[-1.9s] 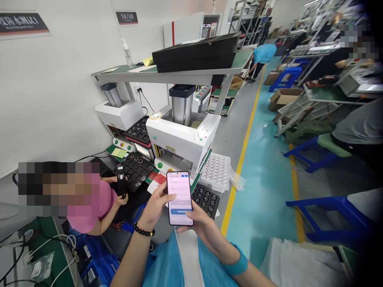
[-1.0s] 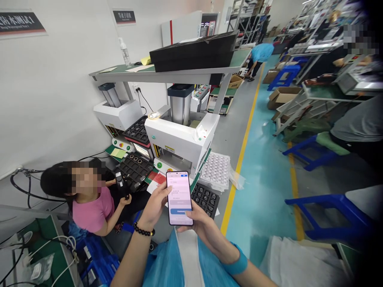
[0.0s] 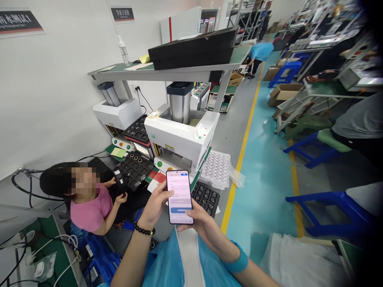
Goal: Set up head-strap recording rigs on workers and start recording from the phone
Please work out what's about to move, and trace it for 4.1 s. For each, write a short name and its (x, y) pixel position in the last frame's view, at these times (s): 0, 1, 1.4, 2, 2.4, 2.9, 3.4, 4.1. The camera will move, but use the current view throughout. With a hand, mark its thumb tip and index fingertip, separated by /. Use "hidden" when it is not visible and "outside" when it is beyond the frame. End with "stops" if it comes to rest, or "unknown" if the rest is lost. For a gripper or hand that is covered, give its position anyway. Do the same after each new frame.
smartphone with lit screen: (180, 197) (178, 196) (179, 197) (180, 197) (177, 196) (160, 196) (150, 199) (165, 201)
left hand: (174, 191)/(177, 178) (171, 193)/(175, 176) (172, 193)/(176, 177) (177, 194)/(177, 179) (164, 187)/(171, 180) (143, 203)/(150, 192) (146, 197)/(148, 187) (157, 206)/(163, 190)
right hand: (186, 211)/(178, 195) (185, 210)/(176, 195) (185, 209)/(177, 194) (186, 209)/(178, 195) (183, 205)/(175, 194) (166, 196)/(159, 191) (156, 200)/(150, 196) (170, 207)/(164, 198)

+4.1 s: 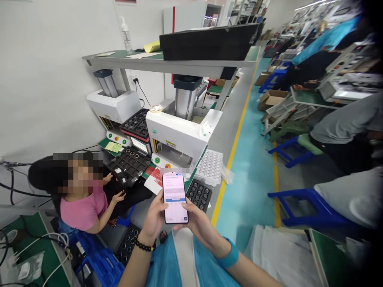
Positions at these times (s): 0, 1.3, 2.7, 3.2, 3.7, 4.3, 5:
smartphone with lit screen: (175, 198) (183, 198) (186, 192) (186, 194) (185, 196) (183, 199) (180, 197)
left hand: (168, 203)/(172, 187) (180, 205)/(180, 186) (182, 182)/(185, 180) (180, 185)/(184, 181) (179, 185)/(184, 184) (182, 200)/(181, 187) (178, 213)/(178, 189)
right hand: (182, 204)/(173, 195) (191, 207)/(180, 194) (195, 207)/(183, 192) (194, 208)/(183, 193) (194, 212)/(182, 195) (191, 212)/(181, 196) (187, 214)/(177, 194)

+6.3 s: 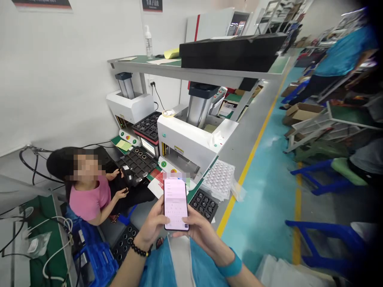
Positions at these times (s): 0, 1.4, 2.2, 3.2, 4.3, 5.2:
smartphone with lit screen: (176, 204) (180, 207) (174, 209) (182, 207) (224, 221) (172, 190)
left hand: (170, 220)/(173, 191) (179, 223)/(177, 198) (171, 227)/(172, 199) (177, 225)/(180, 195) (230, 241)/(219, 207) (168, 203)/(170, 182)
right hand: (182, 219)/(173, 200) (185, 221)/(177, 203) (183, 229)/(172, 207) (187, 217)/(182, 200) unknown

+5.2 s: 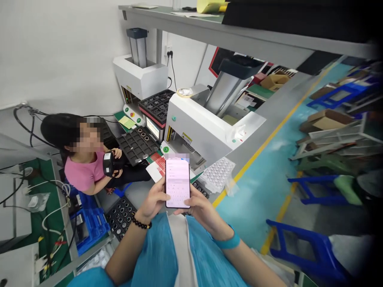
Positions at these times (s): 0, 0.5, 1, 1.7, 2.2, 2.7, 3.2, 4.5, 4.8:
smartphone with lit screen: (178, 183) (185, 171) (192, 172) (196, 178) (199, 180) (197, 182) (196, 182) (202, 179) (201, 181)
left hand: (171, 196)/(176, 173) (177, 182)/(185, 164) (185, 183)/(191, 165) (191, 191)/(195, 169) (193, 183)/(197, 170) (193, 194)/(195, 173) (190, 186)/(196, 173) (193, 188)/(201, 171) (192, 187)/(199, 169)
right hand: (184, 202)/(176, 181) (189, 188)/(183, 171) (197, 191)/(190, 171) (200, 186)/(192, 176) (204, 198)/(197, 177) (201, 194)/(192, 178) (201, 199)/(193, 180) (208, 198)/(199, 178) (208, 190)/(198, 176)

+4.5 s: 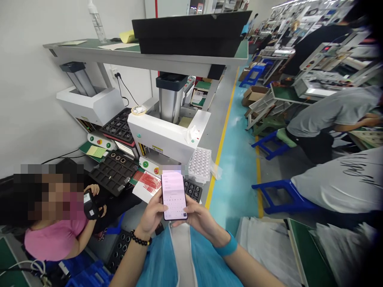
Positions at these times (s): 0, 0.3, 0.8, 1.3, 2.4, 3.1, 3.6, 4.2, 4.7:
smartphone with lit screen: (174, 195) (174, 196) (171, 195) (166, 203) (182, 222) (149, 227) (158, 215) (173, 209) (184, 211)
left hand: (168, 208)/(172, 185) (168, 208)/(170, 184) (165, 207)/(166, 184) (155, 216)/(158, 191) (176, 209)/(175, 197) (145, 215)/(147, 201) (147, 217)/(154, 202) (168, 222)/(167, 197) (181, 199)/(182, 191)
right hand: (184, 211)/(172, 193) (183, 203)/(171, 192) (181, 205)/(169, 193) (175, 201)/(165, 195) (193, 223)/(177, 217) (160, 227)/(151, 220) (166, 217)/(157, 211) (181, 221)/(170, 205) (190, 225)/(181, 206)

